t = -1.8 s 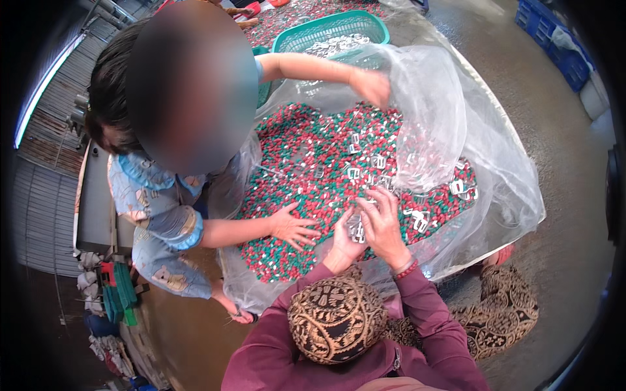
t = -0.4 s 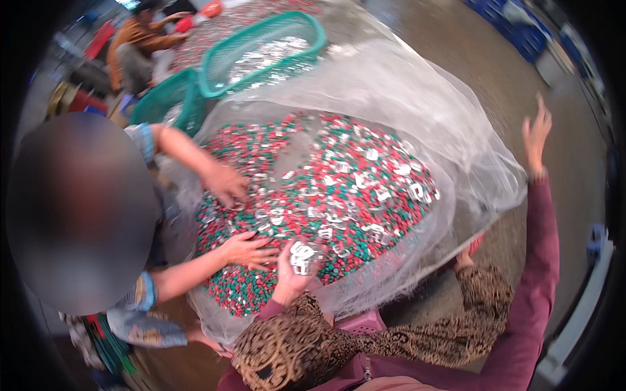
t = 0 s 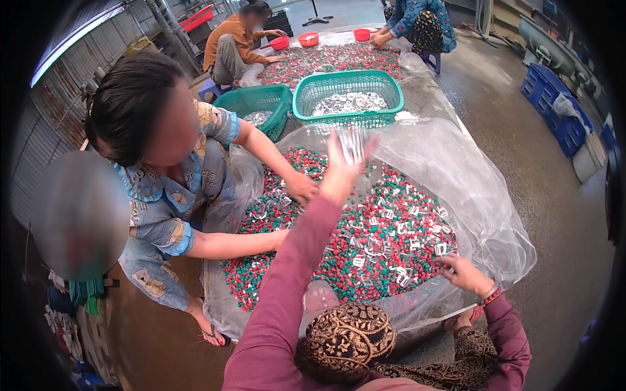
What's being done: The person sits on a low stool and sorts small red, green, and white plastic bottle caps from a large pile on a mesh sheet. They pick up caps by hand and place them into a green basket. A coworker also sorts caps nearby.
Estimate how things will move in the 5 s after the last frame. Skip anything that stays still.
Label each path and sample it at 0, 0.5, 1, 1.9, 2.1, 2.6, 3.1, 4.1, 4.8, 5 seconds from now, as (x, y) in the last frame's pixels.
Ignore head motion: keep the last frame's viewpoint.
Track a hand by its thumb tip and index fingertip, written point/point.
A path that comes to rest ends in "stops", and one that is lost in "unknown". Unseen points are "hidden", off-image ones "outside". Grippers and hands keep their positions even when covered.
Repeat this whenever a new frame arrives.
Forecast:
bunch of silver metal buckles: hidden hidden hidden hidden hidden (373, 269) (385, 258) (411, 273) (384, 264) (380, 271)
white mesh sheet: (367, 220) (372, 248) (369, 242) stops
left hand: (330, 131)/(354, 126) (401, 275)/(406, 272) (403, 275)/(419, 270) (349, 227)/(355, 212) (360, 243)/(369, 223) (352, 234)/(359, 225) (369, 263)/(369, 251) (358, 259)/(352, 251) (357, 242)/(358, 252) (364, 252)/(362, 254)
right hand: (444, 274)/(436, 259) (448, 271)/(458, 267) (446, 238)/(455, 231) (396, 254)/(401, 238) (397, 260)/(408, 242) (378, 257)/(368, 254) (389, 255)/(387, 245) (412, 258)/(408, 262) (381, 264)/(379, 260) (383, 265)/(375, 257)

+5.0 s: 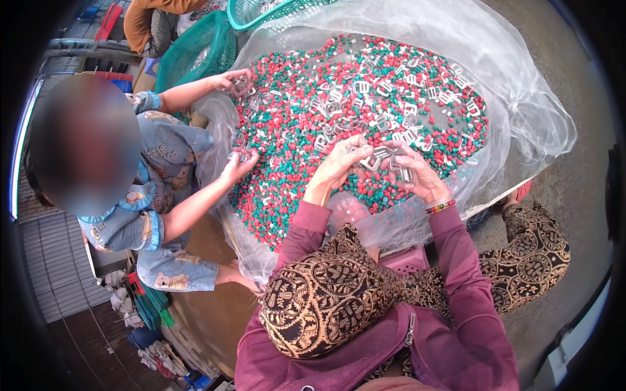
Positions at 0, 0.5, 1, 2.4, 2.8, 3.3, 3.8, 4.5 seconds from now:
bunch of silver metal buckles: (399, 164) (397, 174) (393, 170) (398, 167) (410, 172) (433, 164) (456, 169) (397, 160)
left hand: (370, 145)/(369, 148) (386, 162)/(389, 160) (378, 159)/(380, 161) (376, 158)/(376, 147) (394, 156)/(394, 148) (371, 127)/(384, 135) (391, 127)/(389, 122) (374, 149)/(374, 133)
right hand: (401, 155)/(388, 147) (398, 164)/(387, 166) (391, 162)/(384, 158) (398, 156)/(393, 156) (417, 160)/(411, 159) (444, 151)/(430, 150) (461, 148)/(448, 142) (387, 159)/(385, 156)

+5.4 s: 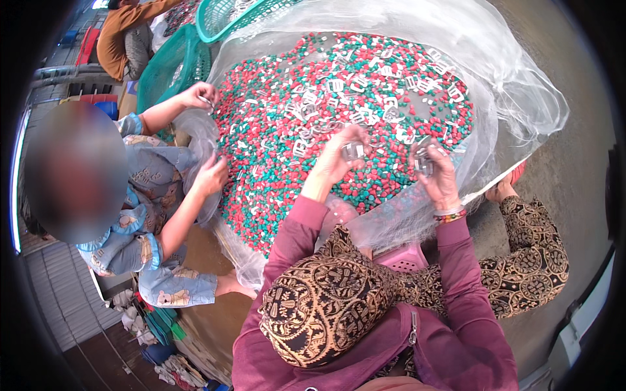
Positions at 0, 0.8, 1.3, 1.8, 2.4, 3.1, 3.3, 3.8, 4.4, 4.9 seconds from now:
bunch of silver metal buckles: (424, 157) (398, 104) (412, 146) (418, 147) (399, 119) (411, 140) (408, 141) (405, 127) (402, 131) (385, 155)
left hand: (361, 133)/(366, 135) (290, 114)/(307, 129) (360, 126)/(353, 111) (357, 115)/(359, 101) (341, 140)/(331, 133) (302, 119)/(316, 127) (288, 125)/(303, 119) (321, 123)/(319, 115) (322, 118)/(315, 109) (378, 158)/(367, 137)
right hand: (431, 148)/(425, 142) (396, 109)/(395, 96) (409, 129)/(406, 127) (415, 143)/(408, 123) (395, 121)/(405, 116) (415, 128)/(398, 114) (422, 118)/(399, 116) (403, 107)/(396, 105) (415, 114)/(392, 115) (387, 128)/(366, 128)

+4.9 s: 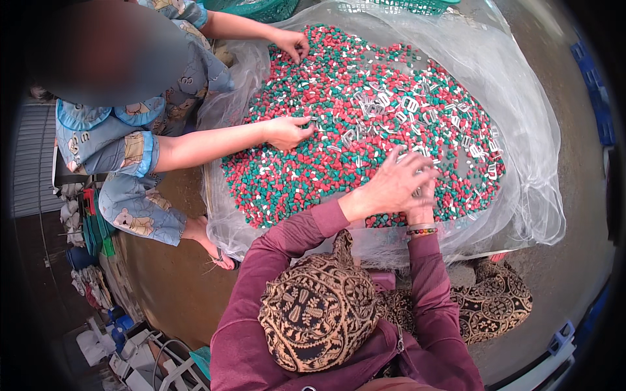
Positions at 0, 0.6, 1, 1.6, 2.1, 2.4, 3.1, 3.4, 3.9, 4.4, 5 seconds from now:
bunch of silver metal buckles: (419, 186) (431, 186) (425, 197) (424, 196) (416, 188) (420, 190) (407, 175) (402, 169) outside hidden hidden
left hand: (427, 188)/(429, 168) (376, 96)/(375, 93) (388, 98)/(375, 94) (392, 113)/(386, 107) (348, 81)/(360, 84) (370, 132)/(355, 121) (390, 133)/(391, 128) (406, 175)/(415, 158) (357, 141)/(357, 124) (352, 131)/(357, 120) (372, 143)/(356, 130)
right hand: (433, 165)/(415, 155) (444, 178)/(433, 165) (438, 188)/(425, 178) (438, 186)/(424, 174) (429, 178)/(412, 161) (433, 182)/(415, 168) (422, 162)/(405, 148) (409, 163)/(393, 153) outside (422, 107)/(419, 89) (400, 171)/(395, 157)

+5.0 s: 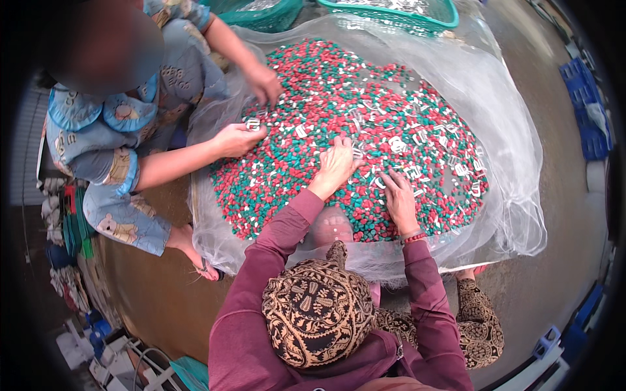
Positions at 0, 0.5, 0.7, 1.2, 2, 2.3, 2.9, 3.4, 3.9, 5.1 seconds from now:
bunch of silver metal buckles: hidden (397, 186) (395, 197) (378, 192) (395, 189) (402, 183) (409, 189) (413, 192) (397, 190) (397, 208)
left hand: (361, 159)/(346, 145) (355, 142)/(357, 145) (356, 147)/(359, 150) (370, 197)/(364, 193) (385, 198)/(389, 190) (388, 180)/(387, 176) (393, 186)/(394, 180) (398, 187)/(400, 178) (389, 185)/(390, 168) (387, 195)/(378, 197)
right hand: (387, 187)/(383, 173) (400, 182)/(397, 172) (393, 185)/(390, 178) (372, 188)/(371, 188) (389, 187)/(394, 167) (393, 183)/(394, 176) (401, 189)/(405, 186) (406, 189)/(410, 189) (399, 187)/(399, 185) (396, 198)/(394, 197)

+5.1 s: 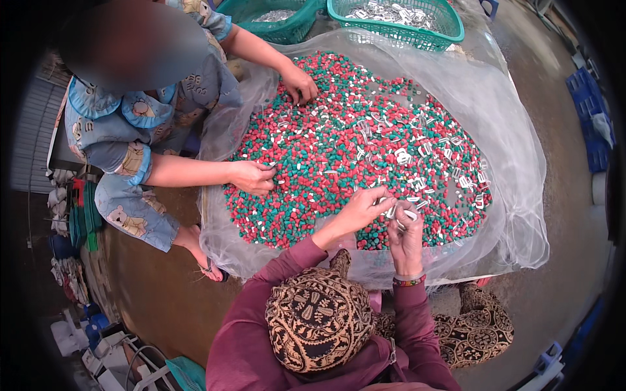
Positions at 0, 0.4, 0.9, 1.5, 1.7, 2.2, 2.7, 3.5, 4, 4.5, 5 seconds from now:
bunch of silver metal buckles: (401, 215) (386, 212) (395, 211) (427, 198) (445, 201) (432, 179) (402, 165) (404, 193) (453, 214) (424, 184) (411, 183)
small stack of silver metal buckles: hidden hidden hidden hidden hidden (366, 155) (328, 157) (343, 158) (391, 146) (392, 152) (414, 143)
left hand: (392, 202)/(384, 204) (378, 207)/(374, 208) (384, 211)/(386, 197) (416, 197)/(415, 182) (389, 168)/(384, 154) (364, 161)/(369, 148) (327, 141)/(339, 144) (344, 137)/(352, 145) (409, 163)/(400, 149) (402, 146)/(403, 134) (415, 153)/(418, 145)
right hand: (401, 205)/(398, 204) (391, 203)/(387, 203) (400, 204)/(396, 206) (426, 195)/(426, 195) (441, 196)/(441, 195) (442, 162)/(432, 164) (397, 167)/(401, 163) (402, 189)/(403, 186) (463, 207)/(461, 197) (420, 180)/(431, 177) (403, 178)/(405, 179)

